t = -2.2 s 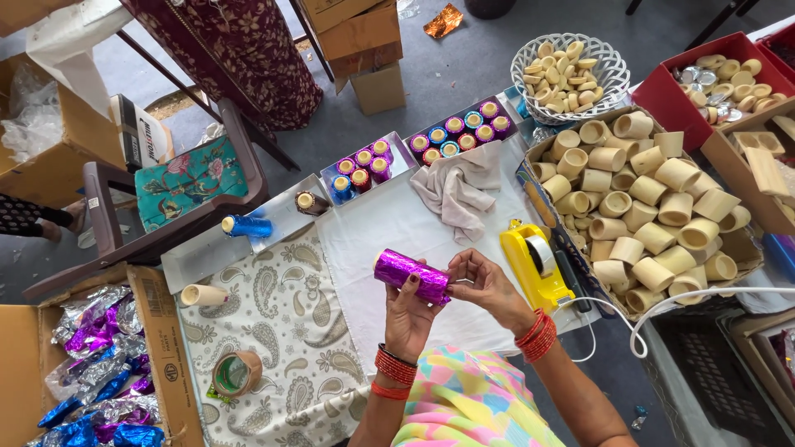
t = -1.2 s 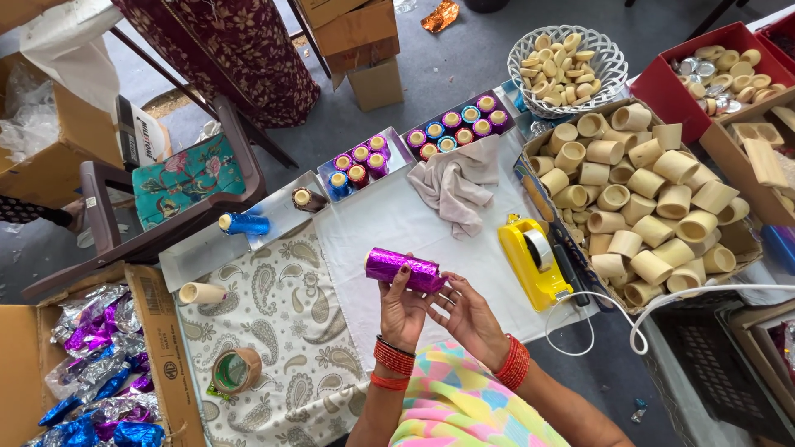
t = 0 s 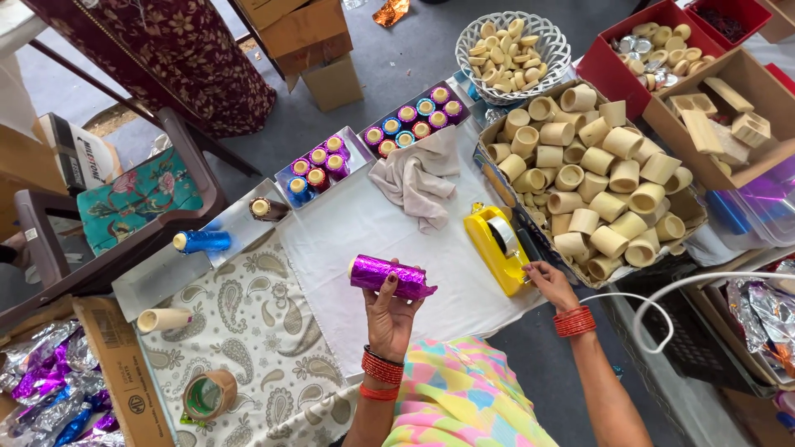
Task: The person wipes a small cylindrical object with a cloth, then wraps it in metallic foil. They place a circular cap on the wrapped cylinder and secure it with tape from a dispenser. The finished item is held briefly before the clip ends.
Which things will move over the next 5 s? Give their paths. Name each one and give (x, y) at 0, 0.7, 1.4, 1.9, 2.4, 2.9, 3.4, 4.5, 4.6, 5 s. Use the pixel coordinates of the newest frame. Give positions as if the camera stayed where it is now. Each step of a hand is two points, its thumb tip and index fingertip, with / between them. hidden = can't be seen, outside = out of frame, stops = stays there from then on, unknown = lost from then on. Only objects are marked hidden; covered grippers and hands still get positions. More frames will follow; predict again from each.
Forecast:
purple foil-wrapped wooden cylinder: (389, 277) (389, 275) (392, 275) (392, 281) (379, 272) (377, 272) stops
small strip of clear tape: hidden (529, 276) (532, 281) (528, 278) (517, 292) (467, 299) (406, 310) (409, 286) (409, 286) hidden
left hand: (393, 282)/(372, 263) (393, 280)/(374, 260) (391, 279)/(382, 257) (380, 289)/(384, 253) (367, 280)/(369, 250) (367, 277)/(365, 251) (362, 276)/(360, 251) (366, 281)/(357, 252) stops
right hand: (528, 267)/(523, 266) (540, 279)/(533, 285) (532, 283)/(528, 284) (528, 280)/(524, 282) (522, 288)/(522, 291) (477, 298)/(474, 295) (420, 308)/(417, 301) (411, 288)/(434, 262) (411, 289)/(436, 262) (411, 289)/(436, 253)

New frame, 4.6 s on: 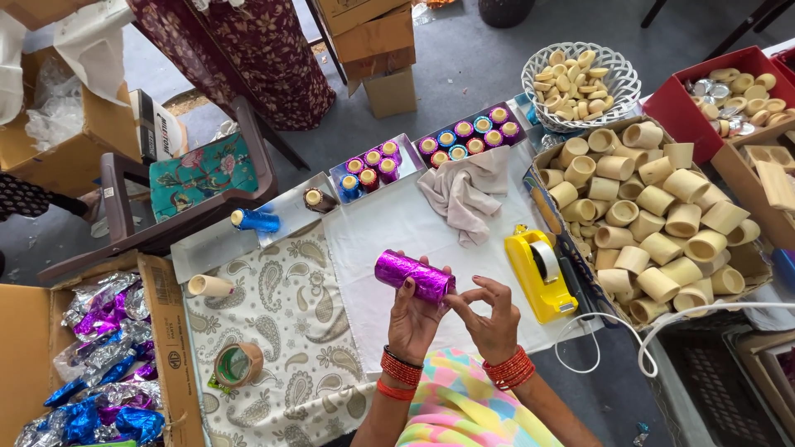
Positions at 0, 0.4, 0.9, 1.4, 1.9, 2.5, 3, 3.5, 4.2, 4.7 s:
purple foil-wrapped wooden cylinder: (414, 276) (415, 276) (417, 277) (416, 278) (412, 277) (411, 278) (411, 277) (431, 297) (423, 287) (419, 281)
left hand: (408, 284)/(401, 254) (408, 284)/(402, 254) (407, 283)/(405, 256) (410, 287)/(398, 256) (408, 286)/(396, 255) (412, 286)/(394, 254) (408, 285)/(395, 255) (438, 313)/(421, 261) (409, 289)/(417, 261) (403, 279)/(422, 265)
right hand: (450, 299)/(479, 277) (451, 299)/(481, 267) (448, 296)/(476, 258) (453, 294)/(465, 267) (450, 293)/(456, 280) (450, 296)/(451, 286) (451, 295)/(456, 269) (462, 312)/(489, 241) (450, 306)/(492, 268) (441, 306)/(462, 272)

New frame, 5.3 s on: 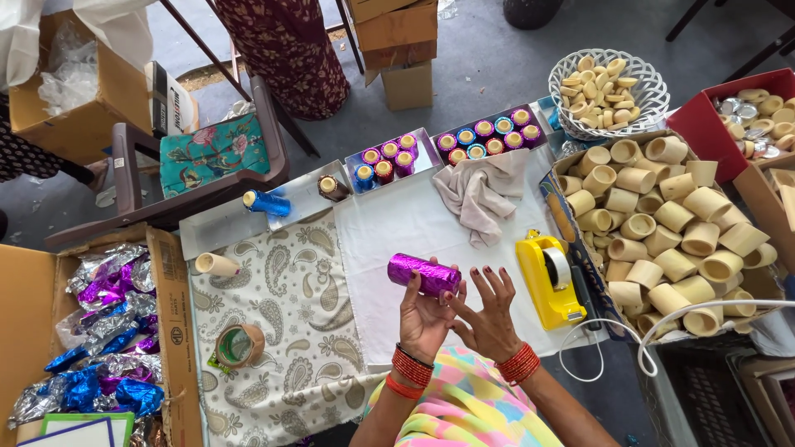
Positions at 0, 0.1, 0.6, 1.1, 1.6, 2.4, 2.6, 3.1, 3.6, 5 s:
purple foil-wrapped wooden cylinder: (424, 276) (426, 277) (425, 276) (422, 277) (423, 278) (421, 278) (423, 278) (422, 278) (419, 280) (446, 287)
left hand: (415, 276)/(434, 261) (415, 279)/(434, 262) (420, 279)/(424, 262) (421, 281)/(409, 263) (425, 283)/(410, 264) (423, 283)/(407, 263) (425, 283)/(410, 264) (423, 282)/(407, 263) (423, 285)/(401, 264) (453, 298)/(422, 258)
right hand: (446, 323)/(447, 294) (447, 318)/(445, 291) (446, 335)/(438, 318) (458, 306)/(461, 293) (451, 307)/(462, 295) (455, 313)/(463, 310) (462, 304)/(465, 299) (445, 303)/(459, 295) (443, 307)/(461, 293) (436, 308)/(452, 264)

